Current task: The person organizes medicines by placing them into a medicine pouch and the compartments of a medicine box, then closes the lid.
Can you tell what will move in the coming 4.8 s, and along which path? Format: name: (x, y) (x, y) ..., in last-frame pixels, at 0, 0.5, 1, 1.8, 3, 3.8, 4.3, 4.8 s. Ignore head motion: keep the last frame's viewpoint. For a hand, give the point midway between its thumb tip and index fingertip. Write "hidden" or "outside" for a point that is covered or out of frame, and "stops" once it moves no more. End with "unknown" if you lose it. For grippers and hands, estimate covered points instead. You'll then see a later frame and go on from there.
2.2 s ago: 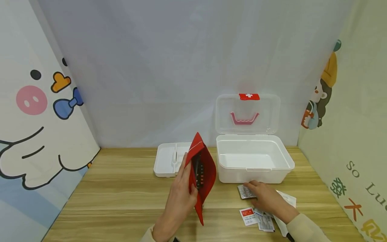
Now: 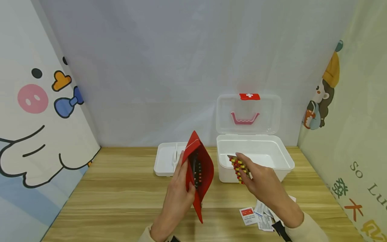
red zippered pouch: (198, 173) (198, 173) (198, 173) (202, 174) (204, 175) (203, 175) (201, 176) (202, 182)
blister pack of red and yellow capsules: (239, 168) (222, 168) (211, 172) (206, 170) hidden hidden (203, 173) (206, 177)
left hand: (189, 167) (190, 166) (192, 166) (195, 167) (198, 168) (197, 168) (192, 168) (190, 171)
right hand: (233, 162) (218, 161) (208, 160) (205, 159) (206, 158) (203, 158) (209, 161) (221, 156)

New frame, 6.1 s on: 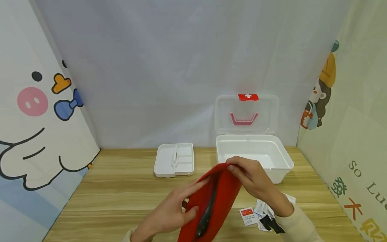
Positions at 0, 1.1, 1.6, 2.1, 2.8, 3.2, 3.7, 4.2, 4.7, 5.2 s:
red zippered pouch: (212, 203) (218, 184) (223, 173) (228, 168) (222, 168) (220, 169) (211, 171) (212, 166) stops
left hand: (202, 189) (188, 170) (174, 164) (185, 172) (183, 167) (184, 168) (185, 168) (190, 170) (192, 170) (193, 172)
right hand: (222, 165) (243, 154) (260, 147) (265, 145) (257, 146) (258, 144) (232, 162) (196, 176) (197, 174) (202, 174)

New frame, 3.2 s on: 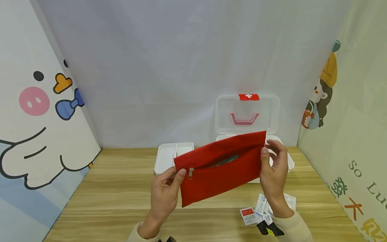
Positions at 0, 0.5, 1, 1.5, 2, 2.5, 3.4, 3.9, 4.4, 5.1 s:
red zippered pouch: (221, 168) (212, 170) (213, 165) (213, 163) (215, 164) (214, 165) (209, 174) (208, 173) (205, 173) (197, 172)
left hand: (185, 167) (186, 167) (191, 169) (193, 169) (194, 171) (194, 171) (184, 170) (173, 166) (167, 164) (157, 160)
right hand: (259, 143) (233, 161) (197, 175) (198, 173) (203, 172) (208, 174) (220, 172) (232, 169) (238, 167) (246, 163)

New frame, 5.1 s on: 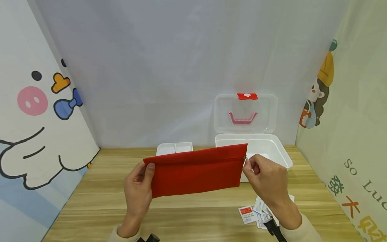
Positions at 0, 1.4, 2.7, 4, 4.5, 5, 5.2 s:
red zippered pouch: (196, 171) (231, 161) (257, 140) (254, 153) (253, 156) stops
left hand: (156, 159) (183, 149) (220, 131) (220, 144) (221, 147) (218, 145) (217, 145)
right hand: (245, 162) (268, 145) (283, 128) (277, 143) (277, 145) (275, 144) (273, 144)

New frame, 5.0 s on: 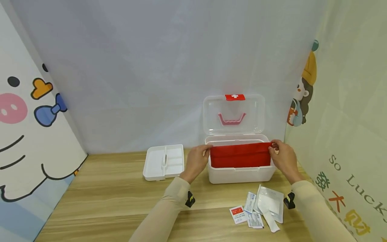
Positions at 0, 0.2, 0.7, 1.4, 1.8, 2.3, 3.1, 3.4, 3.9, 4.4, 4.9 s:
left hand: (208, 146) (207, 146) (205, 146) (196, 144) (185, 144) (171, 149) (150, 155) (146, 160) (145, 165) stops
right hand: (264, 143) (263, 143) (260, 143) (245, 139) (228, 139) (205, 143) (180, 155) (181, 158) (181, 162) (182, 167) (183, 167)

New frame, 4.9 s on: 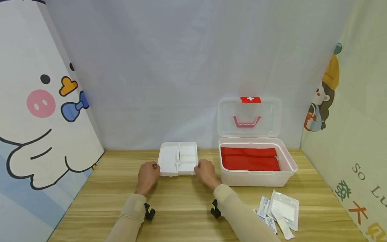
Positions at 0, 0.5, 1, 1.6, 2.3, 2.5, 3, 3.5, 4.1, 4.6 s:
white compartment tray: (178, 159) (176, 152) (179, 147) (191, 148) (198, 165) (196, 172) (197, 189) (199, 204) (200, 210) (200, 211)
left hand: (158, 162) (155, 158) (157, 154) (167, 158) (172, 177) (170, 185) (171, 201) (175, 214) (175, 220) (174, 220)
right hand: (196, 167) (193, 160) (199, 153) (214, 156) (221, 175) (219, 184) (218, 202) (221, 214) (222, 220) (221, 222)

